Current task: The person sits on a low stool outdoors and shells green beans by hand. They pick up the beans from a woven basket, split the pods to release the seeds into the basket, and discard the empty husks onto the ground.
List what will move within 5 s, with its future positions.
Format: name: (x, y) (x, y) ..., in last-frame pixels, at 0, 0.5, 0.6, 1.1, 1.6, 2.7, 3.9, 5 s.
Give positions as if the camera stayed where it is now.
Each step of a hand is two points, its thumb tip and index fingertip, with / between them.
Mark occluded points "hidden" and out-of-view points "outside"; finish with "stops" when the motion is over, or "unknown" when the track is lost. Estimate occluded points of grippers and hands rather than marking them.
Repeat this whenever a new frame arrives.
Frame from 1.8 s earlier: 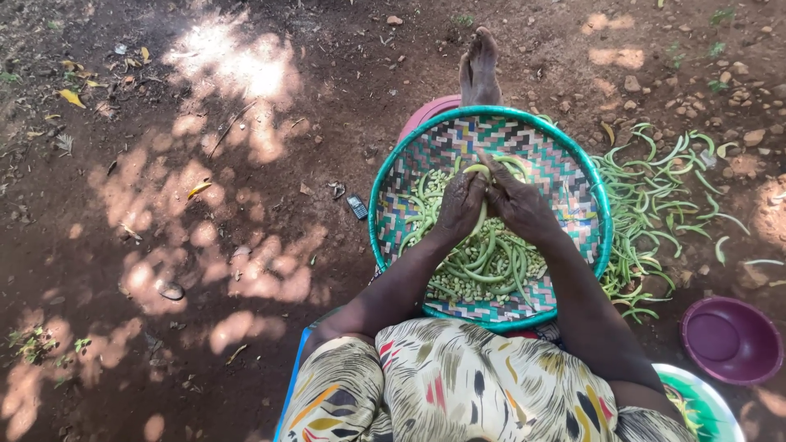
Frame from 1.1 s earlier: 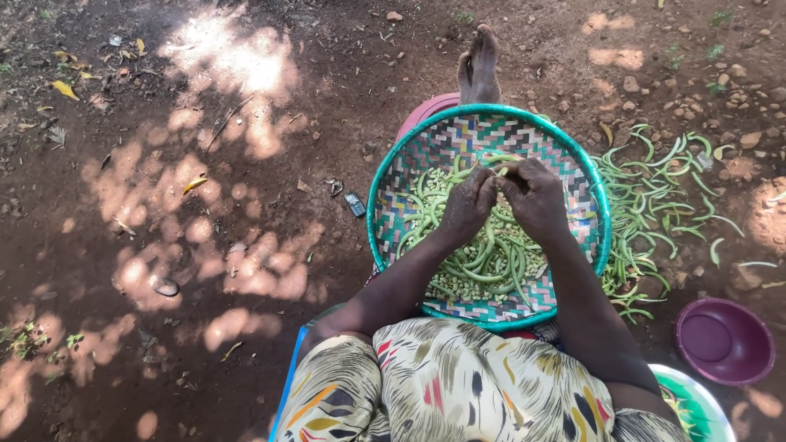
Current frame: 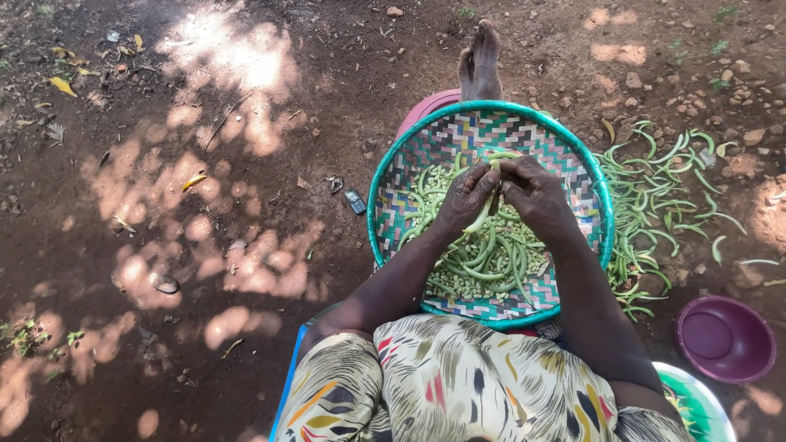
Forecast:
green bean pod: (490, 199) (489, 205) (488, 205) (488, 198) (500, 184) (507, 176) (517, 168) (520, 165)
left hand: (497, 168)/(503, 185) (498, 174)/(507, 185) (493, 175)/(502, 190) (501, 173)/(510, 175) (496, 189)/(509, 190) (498, 198)/(505, 198) (516, 188)/(510, 164) (463, 170)/(479, 168)
right hand: (501, 181)/(496, 160) (498, 174)/(498, 164) (496, 174)/(497, 164) (502, 179)/(495, 169) (506, 167)/(502, 162) (518, 168)/(512, 163) (534, 153)/(530, 154) (521, 168)/(521, 157)

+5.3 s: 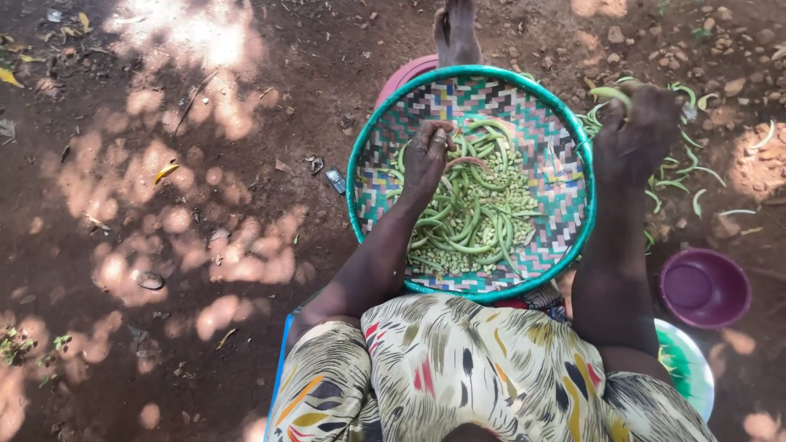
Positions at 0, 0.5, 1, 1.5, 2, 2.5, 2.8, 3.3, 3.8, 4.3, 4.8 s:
reddish-brown bean pod: (465, 161) (469, 163) (498, 135) (504, 126) (505, 126) (501, 132) (488, 139) (494, 130) (495, 133) (487, 139) (490, 137)
left hand: (441, 130)/(453, 130) (460, 167)/(454, 167) (489, 158)/(485, 153) (482, 160)/(485, 162) (485, 155)/(486, 152) (483, 160)/(484, 163) (471, 156)/(473, 157) (464, 145)/(472, 150) (483, 152)/(483, 153) (468, 160)/(482, 156) (471, 156)/(482, 152)
right hand: (621, 98)/(625, 91) (529, 136)/(534, 114) (493, 136)/(489, 134) (487, 141)/(487, 146) (487, 139)/(489, 143) (484, 147)/(485, 154) (473, 147)/(477, 150) (480, 146)/(476, 144) (491, 131)/(480, 136) (487, 136)/(476, 144) (494, 131)/(486, 138)

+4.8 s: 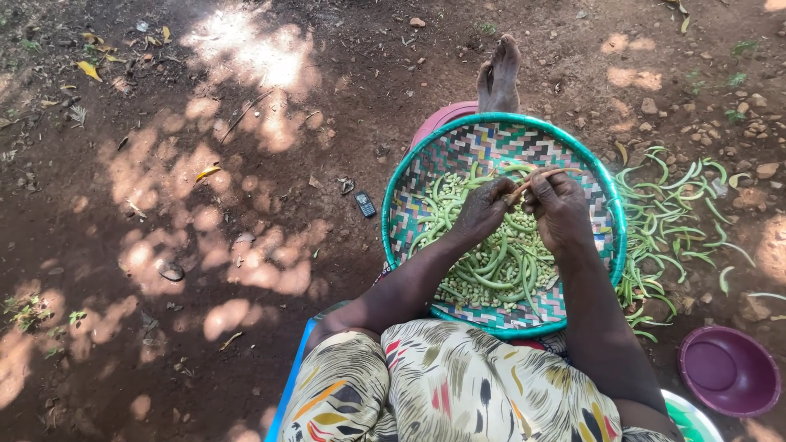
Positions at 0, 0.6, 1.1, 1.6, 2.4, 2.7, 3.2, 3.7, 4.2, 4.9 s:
reddish-brown bean pod: (531, 179) (536, 179) (526, 188) (521, 200) (526, 182) (527, 187) (529, 184) (527, 188) (522, 195) (528, 181)
right hand: (535, 174)/(527, 179) (526, 180)/(528, 179) (523, 183)/(526, 187) (526, 188)/(526, 194) (515, 185)/(519, 185) (534, 176)/(524, 185) (542, 170)/(532, 177) (524, 182)/(531, 183) (525, 183)/(529, 193) (518, 183)/(517, 177)

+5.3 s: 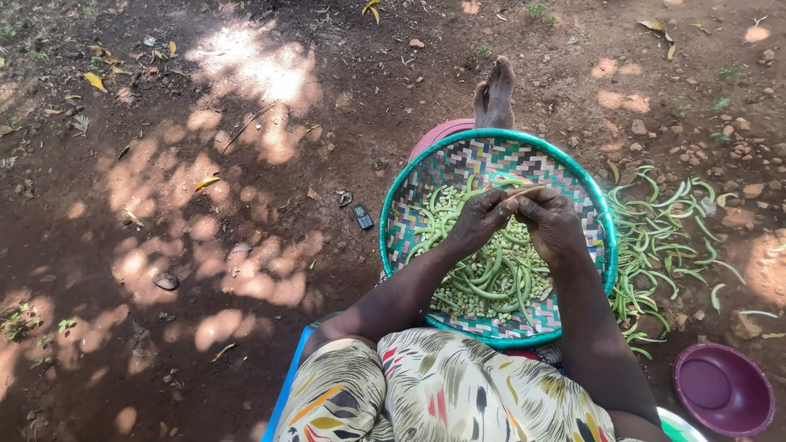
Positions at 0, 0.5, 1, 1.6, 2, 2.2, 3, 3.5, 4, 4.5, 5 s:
reddish-brown bean pod: (521, 193) (520, 193) (516, 200) (623, 180) hidden hidden hidden hidden hidden hidden hidden
left hand: (514, 197)/(513, 210) (509, 206)/(515, 201) (502, 205)/(517, 203) (491, 211)/(502, 210) (510, 250)/(516, 238) (503, 240)/(512, 237) (535, 203)/(539, 201) (533, 207)/(531, 195) (537, 200)/(540, 196) (524, 211)/(524, 216) (525, 203)/(521, 214)
right hand: (515, 197)/(511, 194) (517, 191)/(514, 191) (531, 187)/(525, 192) (609, 172)/(613, 171) (571, 183)/(604, 153) (551, 190)/(577, 158) (539, 193)/(545, 167) (553, 192)/(554, 172) (541, 198)/(536, 194) (534, 193)/(529, 203) (529, 197)/(530, 195)

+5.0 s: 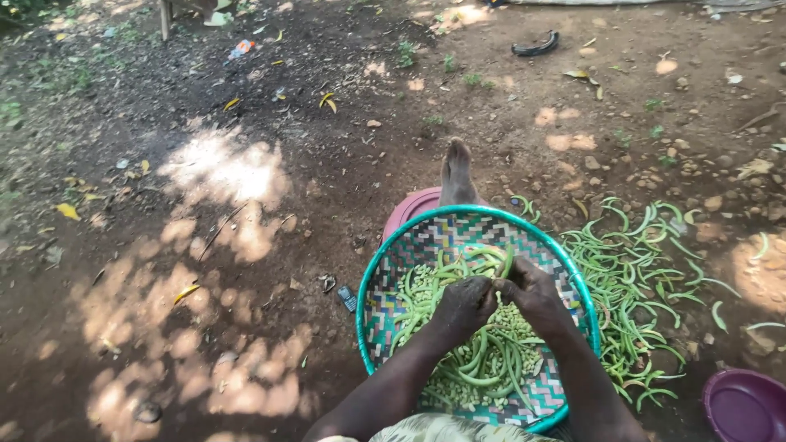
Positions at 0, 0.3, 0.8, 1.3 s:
left hand: (492, 284)/(492, 296) (485, 274)/(494, 293) (497, 281)/(504, 301) (487, 287)/(502, 281)

